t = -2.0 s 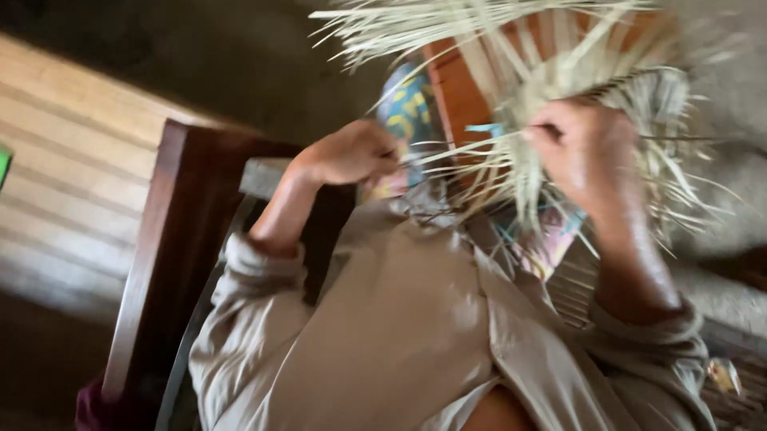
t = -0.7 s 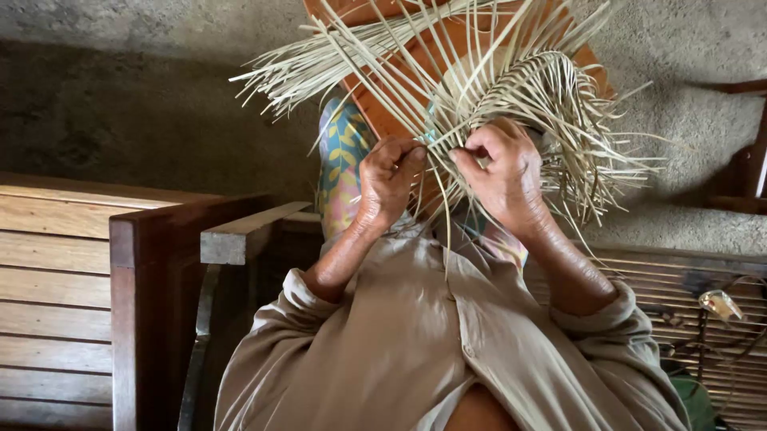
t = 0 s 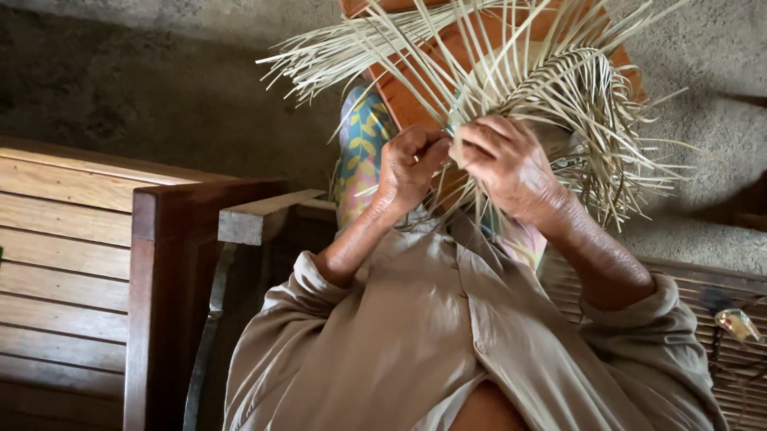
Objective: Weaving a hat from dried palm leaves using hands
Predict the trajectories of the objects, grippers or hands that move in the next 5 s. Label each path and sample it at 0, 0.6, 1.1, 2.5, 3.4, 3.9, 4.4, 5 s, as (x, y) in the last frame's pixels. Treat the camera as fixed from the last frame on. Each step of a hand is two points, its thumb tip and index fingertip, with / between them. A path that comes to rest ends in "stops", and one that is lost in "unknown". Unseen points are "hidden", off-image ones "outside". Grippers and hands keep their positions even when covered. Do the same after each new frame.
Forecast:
partly woven palm-leaf hat: (527, 108) (534, 105) (537, 105) (542, 106) (538, 108) (548, 118) stops
left hand: (447, 143)/(446, 142) (453, 140)/(446, 157) (456, 139)/(450, 145) (464, 142)/(446, 154) (471, 124)/(467, 140) (474, 126)/(471, 101) (472, 130)/(472, 110) (464, 93)/(466, 83)
right hand: (453, 151)/(456, 150) (466, 149)/(464, 149) (454, 133)/(449, 126) (466, 123)/(471, 128) (480, 155)/(477, 142) (562, 225)/(558, 224) (601, 260)/(596, 270) (592, 298)/(597, 305)

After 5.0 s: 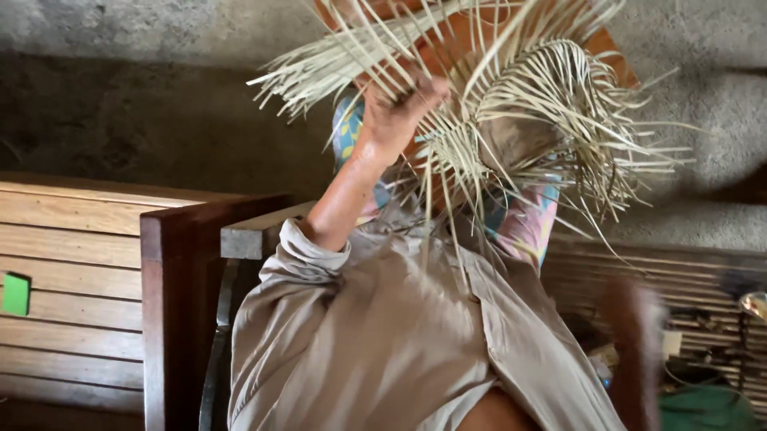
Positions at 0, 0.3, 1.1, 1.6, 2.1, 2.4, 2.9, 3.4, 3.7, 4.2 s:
partly woven palm-leaf hat: (521, 108) (526, 103) (530, 92) (524, 99) (521, 94) (523, 98) (534, 104) (525, 103) stops
left hand: (438, 94)/(438, 85) (464, 121)/(451, 84) (497, 134)/(480, 118) (489, 147)/(467, 118) (485, 134)/(476, 124) (480, 139)/(474, 130) (467, 129)/(461, 133) (434, 169)/(438, 155) (439, 164)/(445, 162) (432, 171)/(434, 170)
right hand: (604, 289)/(611, 296) (556, 191)/(535, 159) (556, 105)/(547, 129) (549, 112)/(545, 136) (482, 135)/(473, 119) (478, 134)/(479, 130) (411, 236)/(426, 232) (502, 166)/(507, 156) (487, 176)/(490, 173) (494, 149)/(497, 125)

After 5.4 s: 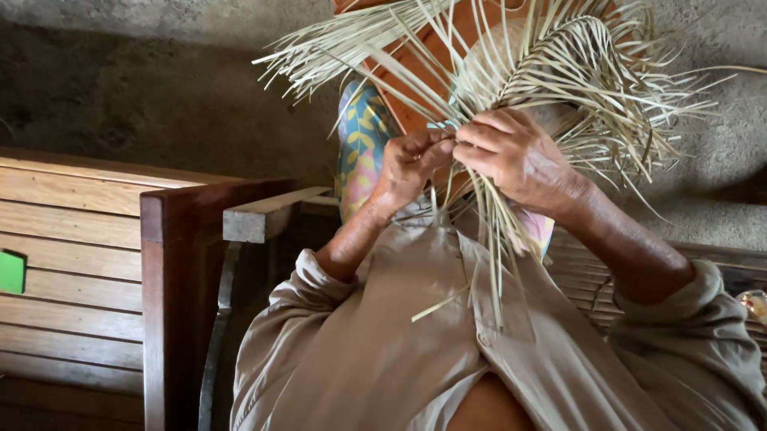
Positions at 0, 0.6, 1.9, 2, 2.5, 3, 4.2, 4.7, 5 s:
left hand: (457, 145)/(456, 147) (446, 139)/(435, 149) (460, 143)/(442, 158) (458, 142)/(438, 154) (406, 163)/(455, 153) (463, 141)/(459, 141) (469, 134)/(471, 130) (472, 134)/(470, 129) (473, 136)/(475, 133)
right hand: (461, 153)/(458, 152) (459, 153)/(467, 151) (449, 129)/(446, 125) (440, 124)/(451, 125) (451, 124)/(454, 130) (464, 143)/(473, 145) (452, 126)/(468, 123) (472, 123)/(477, 122) (478, 134)/(479, 136)

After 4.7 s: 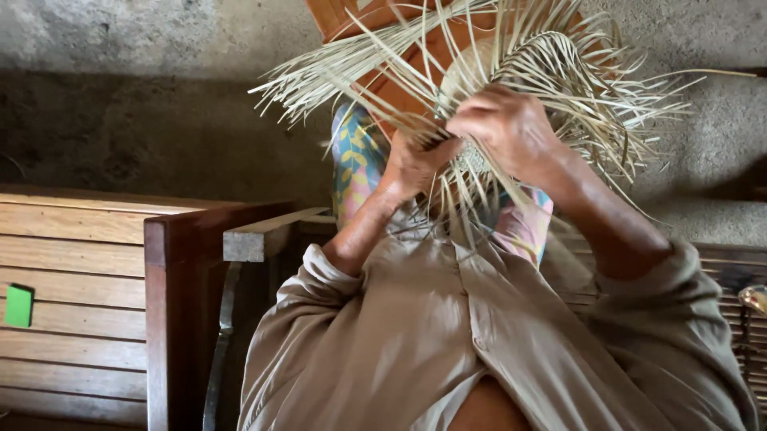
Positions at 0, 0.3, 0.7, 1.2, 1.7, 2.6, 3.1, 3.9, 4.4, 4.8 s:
left hand: (455, 142)/(453, 138) (455, 144)/(457, 141) (462, 137)/(460, 136) (463, 133)/(461, 115) (454, 128)/(457, 140) (464, 137)/(459, 131) (461, 131)/(470, 132) (472, 125)/(472, 112) (462, 120)/(459, 138) (468, 126)/(457, 120)
right hand: (453, 132)/(458, 131) (460, 141)/(460, 143) (474, 132)/(469, 133) (453, 119)/(459, 119) (468, 150)/(481, 150) (458, 95)/(467, 99) (468, 146)/(483, 143) (467, 124)/(468, 111) (467, 119)/(486, 129) (500, 139)/(485, 123)

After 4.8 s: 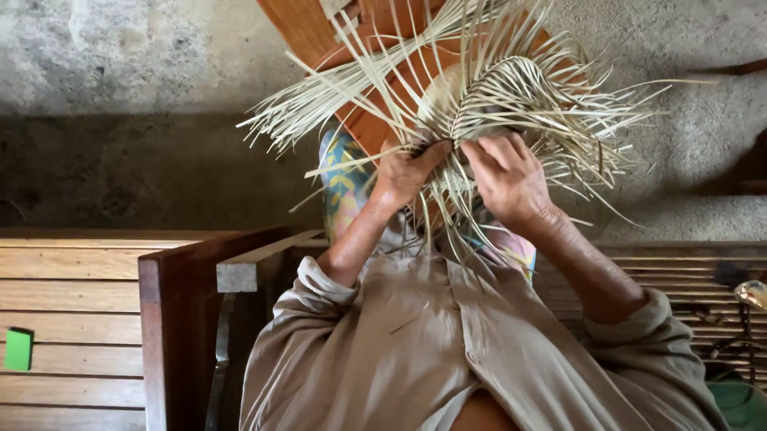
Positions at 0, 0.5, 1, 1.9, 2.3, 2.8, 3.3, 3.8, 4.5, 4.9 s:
left hand: (446, 147)/(436, 141) (450, 155)/(452, 143) (452, 145)/(444, 142) (443, 160)/(434, 137) (412, 178)/(410, 179) (415, 179)/(417, 178) (411, 177)/(411, 171) (420, 179)/(416, 169) (408, 175)/(410, 177) (420, 177)/(409, 182)
right hand: (477, 158)/(461, 144) (491, 144)/(498, 143) (456, 149)/(449, 140) (373, 231)/(378, 224) (460, 173)/(465, 168) (447, 160)/(465, 153) (411, 172)/(419, 173) (423, 170)/(417, 179) (402, 175)/(430, 173) (422, 172)/(422, 170)

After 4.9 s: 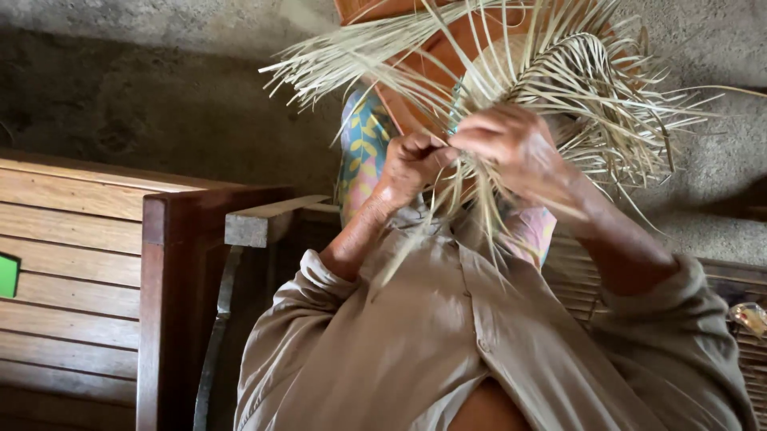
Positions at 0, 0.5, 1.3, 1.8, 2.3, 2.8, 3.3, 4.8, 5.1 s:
left hand: (458, 154)/(446, 157) (466, 144)/(449, 155) (469, 144)/(460, 140) (469, 145)/(462, 132) (458, 138)/(458, 140) (460, 134)/(465, 139) (440, 130)/(469, 123) (479, 127)/(475, 135) (490, 129)/(490, 122)
right hand: (463, 148)/(462, 146) (471, 153)/(465, 156) (479, 142)/(470, 140) (473, 144)/(464, 143) (454, 116)/(457, 124) (472, 146)/(467, 147) (457, 126)/(473, 123) (473, 114)/(482, 116) (489, 127)/(495, 130)

